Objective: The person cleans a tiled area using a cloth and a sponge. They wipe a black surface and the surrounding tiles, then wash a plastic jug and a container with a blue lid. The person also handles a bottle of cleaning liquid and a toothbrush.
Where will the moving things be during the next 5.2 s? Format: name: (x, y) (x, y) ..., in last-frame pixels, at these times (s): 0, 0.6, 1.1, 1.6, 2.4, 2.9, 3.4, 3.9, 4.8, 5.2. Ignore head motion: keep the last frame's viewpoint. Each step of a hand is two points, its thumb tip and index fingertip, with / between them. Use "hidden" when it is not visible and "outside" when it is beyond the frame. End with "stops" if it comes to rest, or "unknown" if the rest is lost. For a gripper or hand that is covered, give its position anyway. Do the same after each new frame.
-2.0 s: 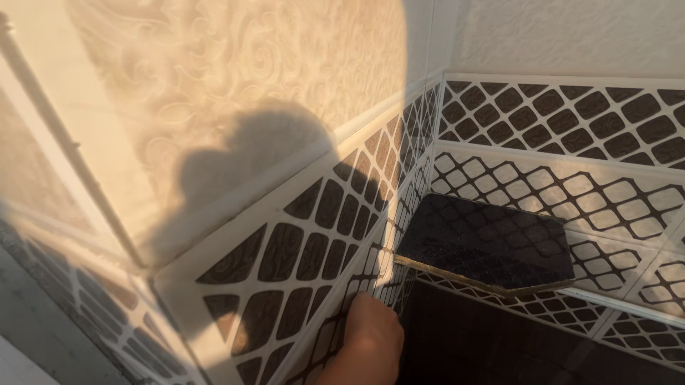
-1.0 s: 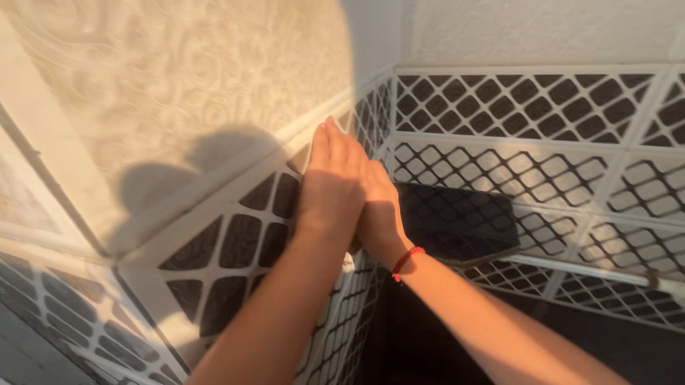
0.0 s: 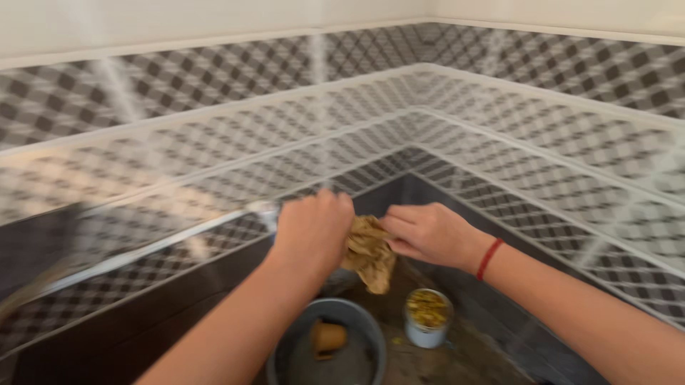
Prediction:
tan cloth: (369, 251) outside outside stops
left hand: (333, 230)/(334, 214) outside outside outside/(619, 365) outside outside outside outside/(412, 377) outside outside/(479, 383)
right hand: (391, 246)/(390, 231) outside outside outside outside outside outside outside/(414, 367) outside/(400, 374) outside

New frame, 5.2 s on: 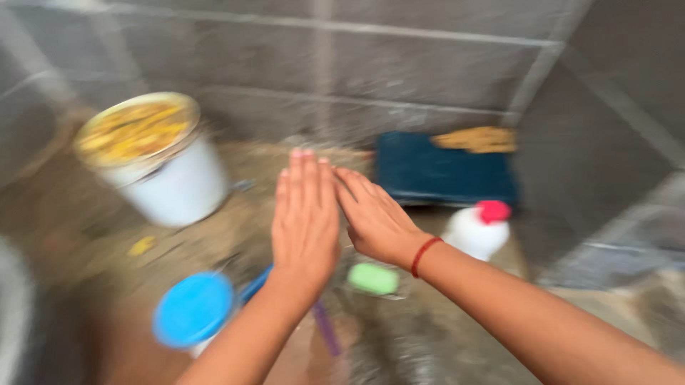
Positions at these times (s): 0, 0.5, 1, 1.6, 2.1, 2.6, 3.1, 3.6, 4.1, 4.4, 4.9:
white container with blue lid: (198, 319) (198, 319) (198, 319) (198, 319) (198, 319) (198, 319) (198, 319) (198, 319) (223, 351) (179, 334) (158, 354)
dark red and grey scrubber: hidden hidden outside outside outside outside (529, 253) (239, 272) (248, 303) (239, 313) (250, 299)
left hand: (323, 210)/(321, 161) outside outside outside outside outside (504, 230)/(484, 201) (216, 362)/(201, 282) (249, 355)/(244, 280) (231, 342)/(226, 266) (235, 348)/(242, 259)
right hand: (358, 221)/(330, 176) outside outside outside outside outside (501, 242)/(472, 217) (272, 275)/(250, 264) (280, 297)/(253, 293) (261, 295)/(230, 305) (280, 289)/(259, 283)

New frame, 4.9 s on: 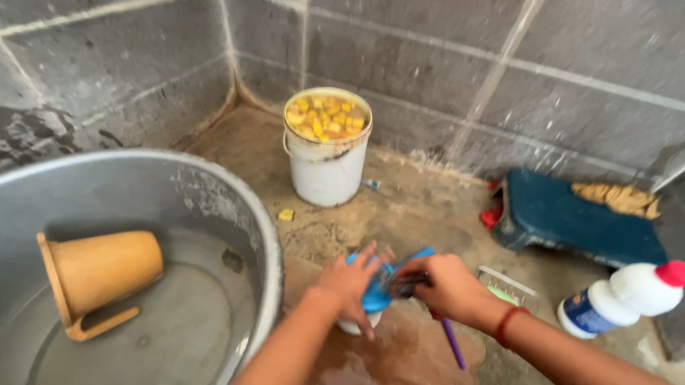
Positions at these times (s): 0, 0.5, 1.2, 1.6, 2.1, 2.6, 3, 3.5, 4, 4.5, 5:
white container with blue lid: (366, 296) (377, 290) (418, 286) (461, 279) (409, 297) (377, 273) (367, 262) (362, 265) (373, 285) (368, 288) (361, 285)
dark red and grey scrubber: (405, 284) (395, 271) (416, 278) (448, 264) hidden hidden hidden (494, 344) stops
orange plastic jug: (100, 274) (100, 274) (100, 274) (100, 274) (100, 274) (100, 274) (100, 274) (175, 266) (316, 186) (333, 212) (320, 219)
left hand: (363, 327)/(385, 252) (379, 266)/(341, 253) (411, 295)/(374, 230) (437, 300)/(419, 220) (392, 329)/(411, 264) (247, 177)/(208, 158) (150, 242)/(62, 246) (161, 251)/(131, 265) (289, 239)/(269, 211) (333, 233)/(328, 207) (338, 223)/(336, 199)
right hand: (423, 287)/(400, 277) (404, 281)/(399, 255) (422, 264)/(415, 250) (431, 238)/(420, 232) (481, 329)/(480, 324) (359, 298)/(350, 248) (357, 290)/(342, 247) (356, 292)/(339, 238) (348, 283)/(341, 254) (349, 284)/(348, 255) (360, 303)/(359, 253)

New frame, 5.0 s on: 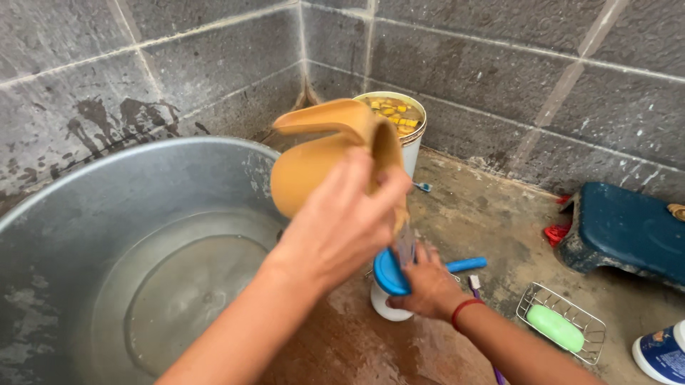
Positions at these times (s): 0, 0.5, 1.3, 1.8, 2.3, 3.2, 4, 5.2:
white container with blue lid: (394, 284) (394, 283) (398, 278) (400, 282) (398, 292) (432, 288) (442, 261) (414, 195)
orange plastic jug: (334, 166) (215, 251) (187, 283) (150, 289) stops
left hand: (373, 212)/(373, 187) (239, 234)/(205, 220) (265, 321)/(259, 316) (366, 173)/(375, 189) (401, 290)/(403, 259) (411, 242)/(413, 254) (418, 197)/(420, 251) (435, 165)/(429, 140)
right hand: (392, 307)/(397, 255) (411, 310)/(390, 258) (421, 311)/(395, 257) (425, 310)/(401, 264) (429, 255)/(417, 250) (454, 257)/(430, 277) (465, 217)/(438, 252) (412, 213)/(420, 177)

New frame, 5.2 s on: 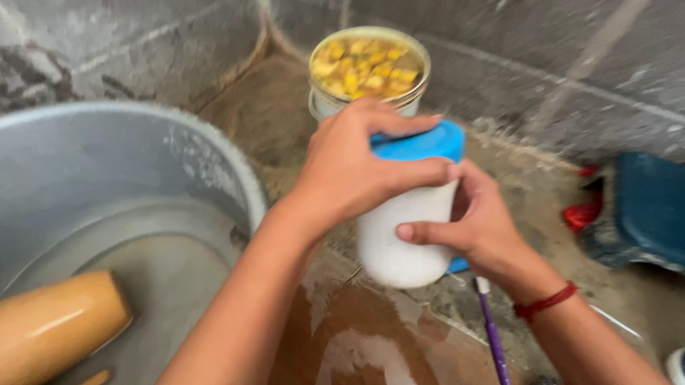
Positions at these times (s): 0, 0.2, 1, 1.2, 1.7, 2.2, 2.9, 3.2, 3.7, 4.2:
left hand: (446, 177)/(433, 126) (446, 192)/(445, 130) unknown
right hand: (404, 230)/(415, 172) (406, 233)/(417, 155) unknown

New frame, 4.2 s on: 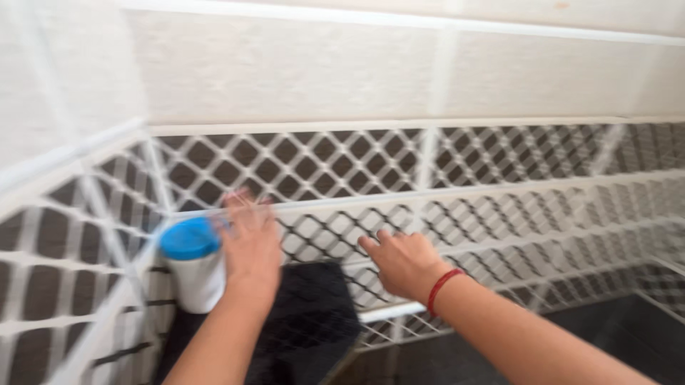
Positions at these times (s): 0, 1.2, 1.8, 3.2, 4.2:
left hand: (262, 244)/(263, 201) outside outside outside unknown
right hand: (387, 268)/(367, 240) outside outside outside unknown

